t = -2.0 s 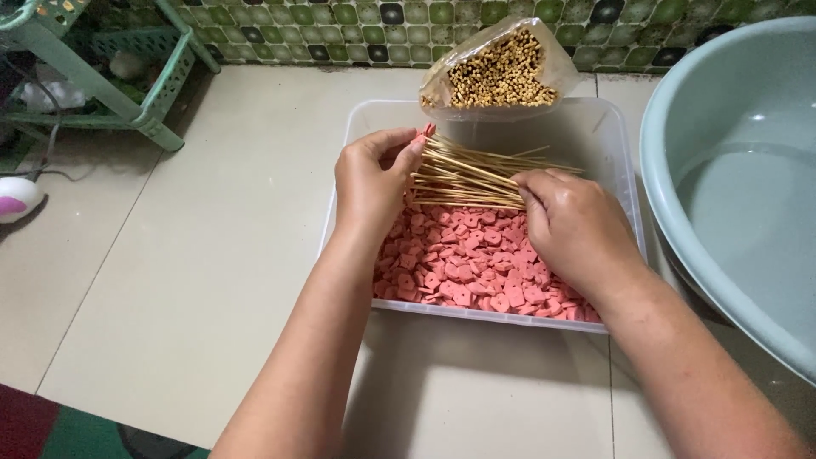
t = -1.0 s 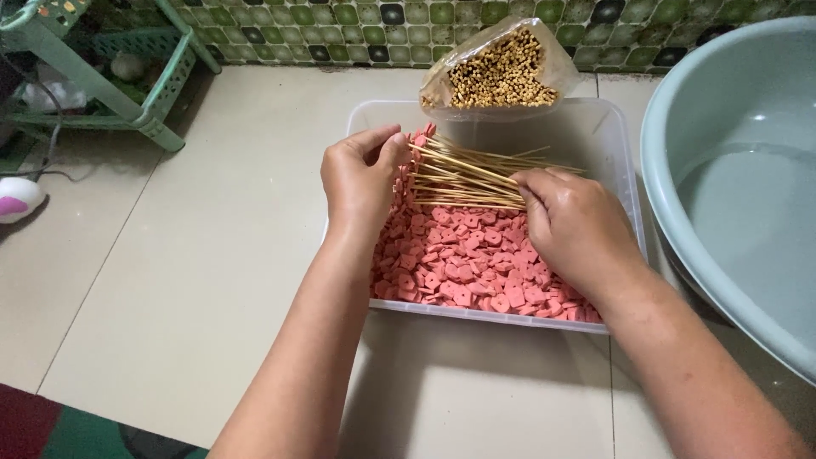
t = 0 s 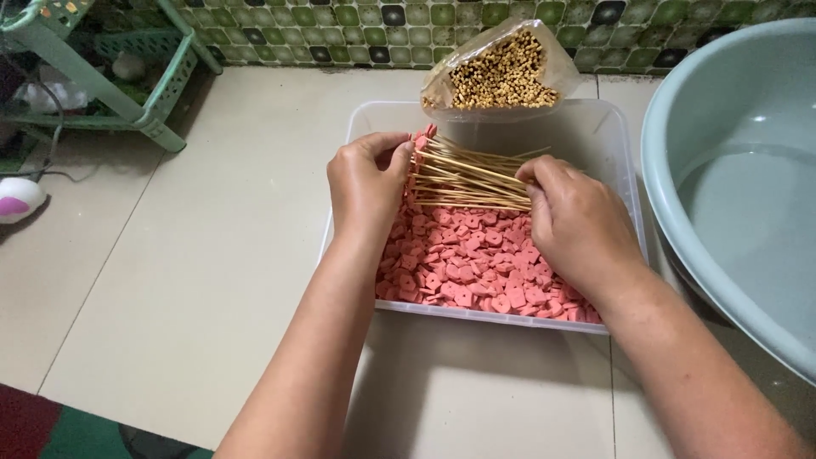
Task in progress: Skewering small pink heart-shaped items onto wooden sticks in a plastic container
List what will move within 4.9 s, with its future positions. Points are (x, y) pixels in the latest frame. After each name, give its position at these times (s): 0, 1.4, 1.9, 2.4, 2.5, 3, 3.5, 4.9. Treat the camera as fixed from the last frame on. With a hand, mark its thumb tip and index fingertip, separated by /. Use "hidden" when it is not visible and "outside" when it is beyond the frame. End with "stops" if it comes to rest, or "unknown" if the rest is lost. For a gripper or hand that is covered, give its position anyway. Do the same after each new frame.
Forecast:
wooden skewer: hidden hidden hidden (488, 111) (500, 132) (497, 156) (502, 142) (505, 150)
left hand: (404, 150)/(405, 140) (449, 112)/(442, 96) (450, 105)/(459, 100) (531, 126)/(533, 126) (550, 180)/(555, 183) (570, 282)/(558, 290) (564, 302)/(547, 269) (501, 286)/(527, 260)
right hand: (534, 192)/(521, 179) (526, 209)/(517, 190) (531, 208)/(519, 185) (548, 180)/(533, 166) (549, 179)/(539, 151) (519, 209)/(504, 190) (530, 188)/(515, 174) (531, 189)/(516, 172)

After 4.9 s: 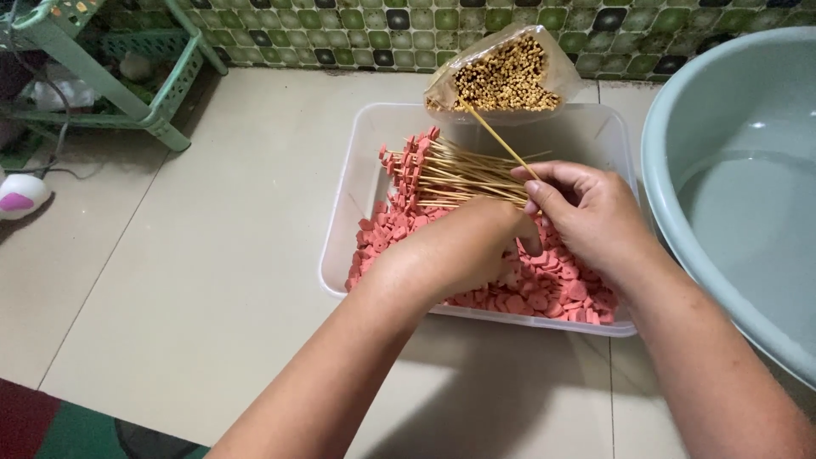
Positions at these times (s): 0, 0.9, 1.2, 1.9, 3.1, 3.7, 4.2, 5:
wooden skewer: (507, 149) (501, 147) (505, 148) (494, 143) (473, 159) stops
left hand: (504, 283)/(529, 257) (524, 264)/(519, 265) (529, 262)/(516, 260) (529, 261)/(527, 253) (468, 169)/(466, 148) (499, 212)/(494, 183) (510, 260)/(506, 230) (473, 228)/(485, 217)
right hand: (533, 187)/(518, 171) (532, 189)/(515, 176) (534, 190)/(517, 177) (535, 185)/(517, 170) (526, 192)/(501, 169) stops

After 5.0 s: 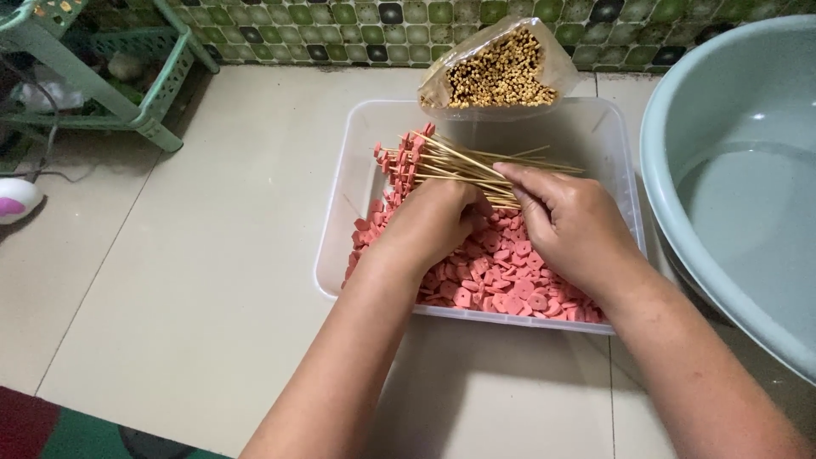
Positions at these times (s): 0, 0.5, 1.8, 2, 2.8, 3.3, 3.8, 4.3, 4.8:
left hand: (470, 227)/(481, 215) (468, 231)/(478, 219) (470, 225)/(489, 208) (471, 223)/(484, 210) (416, 152)/(417, 145) (407, 142)/(404, 130) (408, 143)/(404, 129) (416, 145)/(409, 131) (425, 148)/(423, 134)

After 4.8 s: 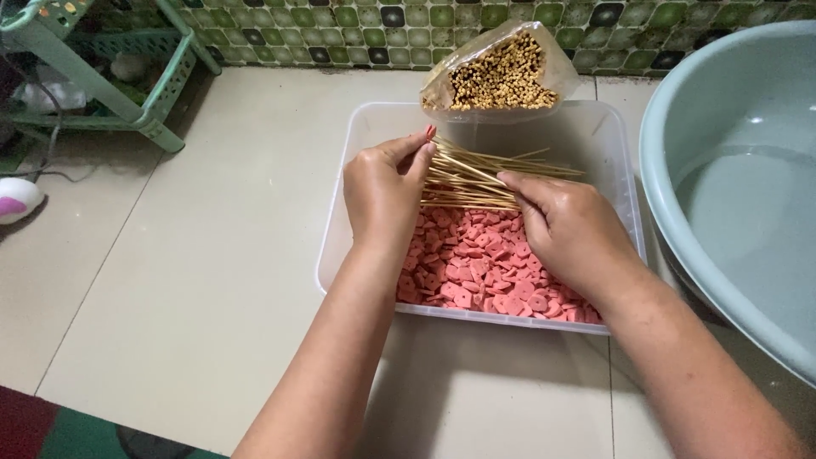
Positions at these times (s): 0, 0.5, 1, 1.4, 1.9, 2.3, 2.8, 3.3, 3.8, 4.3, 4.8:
wooden skewer: hidden hidden hidden hidden hidden hidden hidden hidden (497, 122) (495, 143) (483, 166)
left hand: (427, 148)/(425, 135) (424, 153)/(420, 140) (417, 152)/(414, 141) (411, 148)/(400, 130) (435, 139)/(435, 100) (448, 150)/(454, 99) (436, 125)/(433, 100) (430, 97)/(443, 82) (548, 162)/(553, 145) (548, 241)/(539, 233) (537, 276)/(517, 251)
right hand: (528, 203)/(503, 188) (528, 199)/(518, 189) (550, 191)/(524, 184) (542, 207)/(508, 193) (533, 218)/(509, 197) (537, 215)/(507, 193) (533, 217)/(506, 191) (534, 216)/(510, 191) (557, 153)/(538, 149) (524, 181)/(502, 175) (525, 201)/(520, 193)

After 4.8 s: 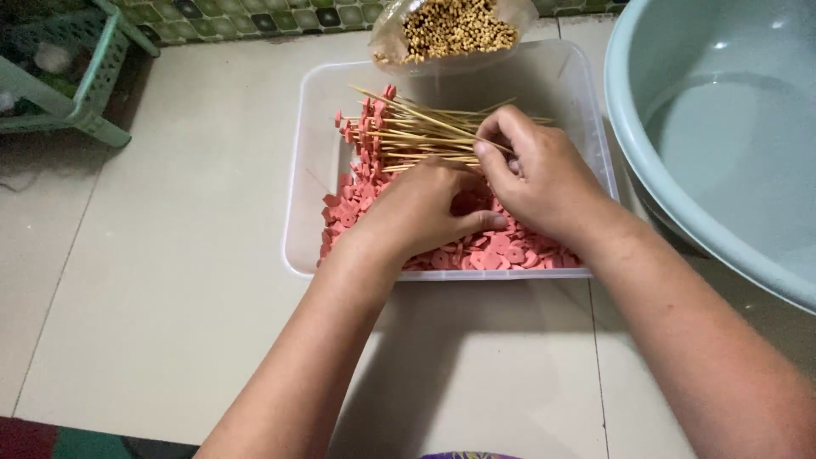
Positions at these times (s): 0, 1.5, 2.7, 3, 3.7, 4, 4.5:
left hand: (501, 228)/(481, 206) (409, 155)/(424, 142) (468, 249)/(466, 222) (469, 255)/(466, 224) (398, 142)/(391, 126) (369, 131)/(366, 119) (352, 123)/(351, 109)
right hand: (481, 152)/(476, 144) (484, 144)/(486, 149) (490, 146)/(478, 142) (490, 148)/(479, 146) (495, 140)/(482, 133) (485, 152)/(487, 156) (489, 154)/(479, 154)

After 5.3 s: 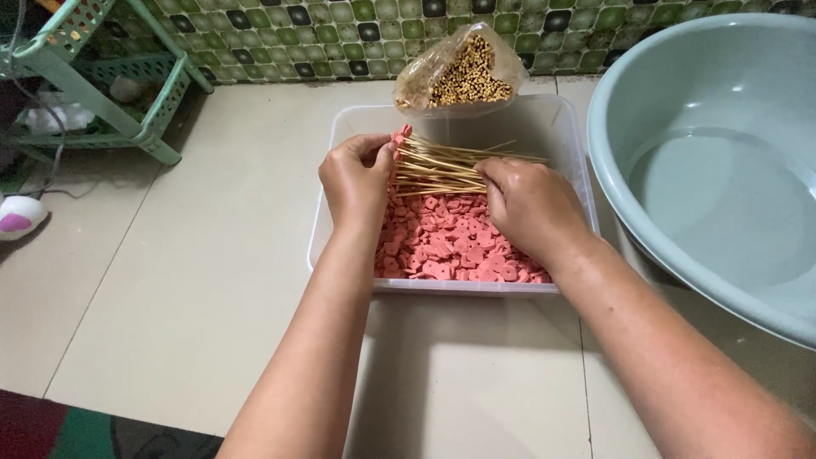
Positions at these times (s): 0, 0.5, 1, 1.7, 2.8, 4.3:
left hand: (388, 151)/(387, 141) (388, 153)/(387, 145) (396, 160)/(393, 143) (405, 151)/(402, 131) (511, 192)/(516, 187) (483, 239)/(493, 228)
right hand: (493, 182)/(483, 184) (505, 181)/(491, 183) (511, 201)/(493, 172) (503, 205)/(499, 175) (518, 132)/(498, 131) (489, 163)/(474, 153)

